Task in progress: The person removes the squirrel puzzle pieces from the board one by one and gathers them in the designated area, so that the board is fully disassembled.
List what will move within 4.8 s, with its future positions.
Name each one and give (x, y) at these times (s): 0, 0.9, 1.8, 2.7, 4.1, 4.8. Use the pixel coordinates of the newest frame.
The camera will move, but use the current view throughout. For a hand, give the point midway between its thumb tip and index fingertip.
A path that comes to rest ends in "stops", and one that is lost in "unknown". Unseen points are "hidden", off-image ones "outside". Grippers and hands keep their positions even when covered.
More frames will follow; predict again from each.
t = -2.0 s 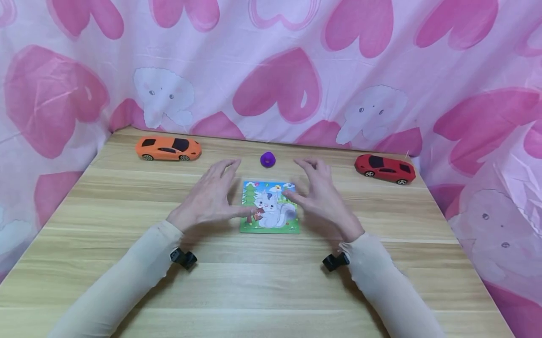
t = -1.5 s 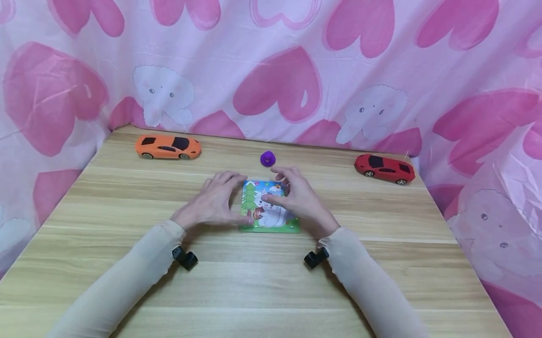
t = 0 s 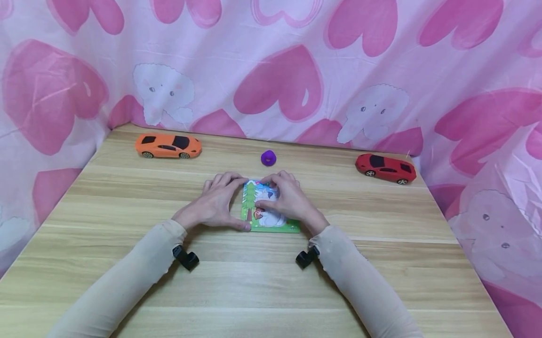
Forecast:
puzzle piece with treetop and sky: (255, 189) (255, 188) (256, 189) (326, 163) (365, 197) (365, 198)
right hand: (258, 194) (260, 190) (263, 189) (333, 163) (375, 196) (373, 197)

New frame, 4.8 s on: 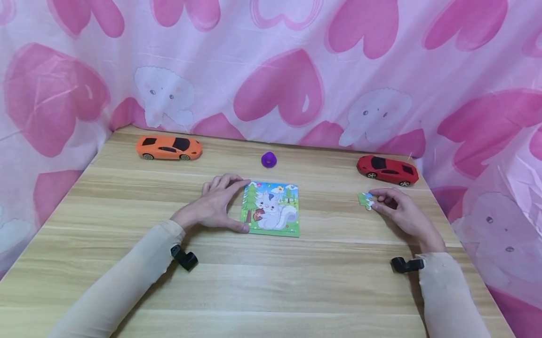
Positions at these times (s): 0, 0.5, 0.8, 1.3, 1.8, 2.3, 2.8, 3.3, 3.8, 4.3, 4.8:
right hand: (374, 199) (374, 200) (374, 200) (379, 189) (358, 167) (299, 175) (272, 186) (264, 201) (261, 206) (258, 209) (258, 210)

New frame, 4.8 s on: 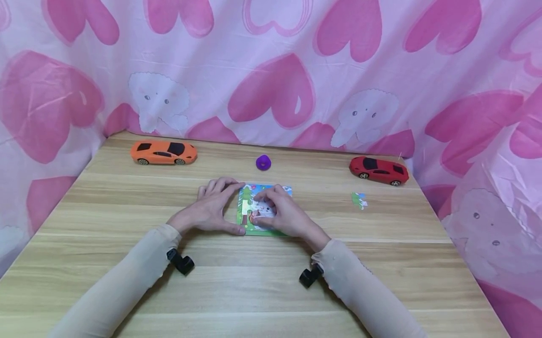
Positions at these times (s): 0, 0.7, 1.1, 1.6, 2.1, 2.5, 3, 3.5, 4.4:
puzzle piece with tree and squirrel face: (251, 206) (251, 205) (251, 205) (251, 203) (256, 196) (281, 184) (323, 173) (357, 177) (370, 208)
right hand: (254, 212) (254, 210) (254, 208) (254, 208) (262, 198) (286, 186) (328, 175) (364, 180) (377, 212)

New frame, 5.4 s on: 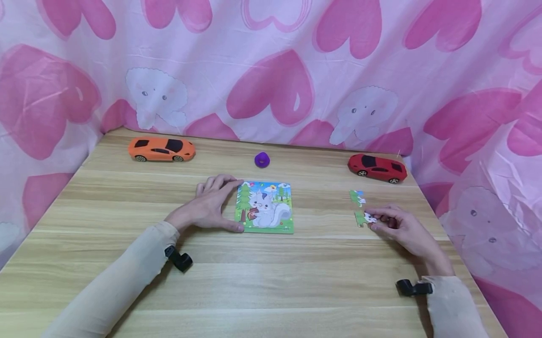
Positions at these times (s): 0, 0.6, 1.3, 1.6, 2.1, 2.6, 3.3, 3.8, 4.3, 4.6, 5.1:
right hand: (371, 220) (371, 220) (381, 203) (367, 185) (313, 165) (277, 175) (258, 208) (254, 217) (250, 218) stops

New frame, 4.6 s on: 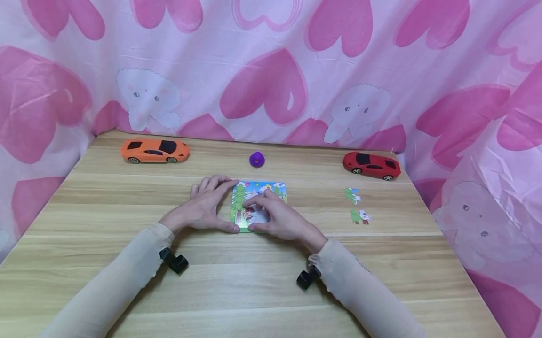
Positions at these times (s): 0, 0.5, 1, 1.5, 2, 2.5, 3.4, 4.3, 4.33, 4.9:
puzzle piece with tree trunk and acorn: (243, 219) (243, 218) (244, 217) (245, 213) (265, 195) (304, 184) (359, 193) (370, 237) (370, 238) (368, 243)
right hand: (246, 218) (245, 218) (245, 219) (248, 214) (263, 196) (305, 185) (363, 194) (373, 238) (373, 239) (371, 244)

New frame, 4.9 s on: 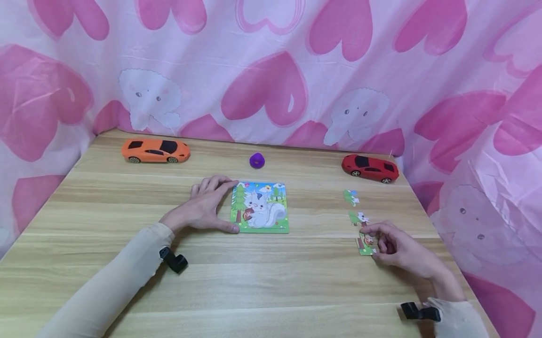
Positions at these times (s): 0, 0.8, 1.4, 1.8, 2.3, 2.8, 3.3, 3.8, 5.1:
right hand: (369, 246) (369, 244) (360, 196) (331, 173) (293, 163) (271, 168) (260, 184) (257, 194) (253, 196)

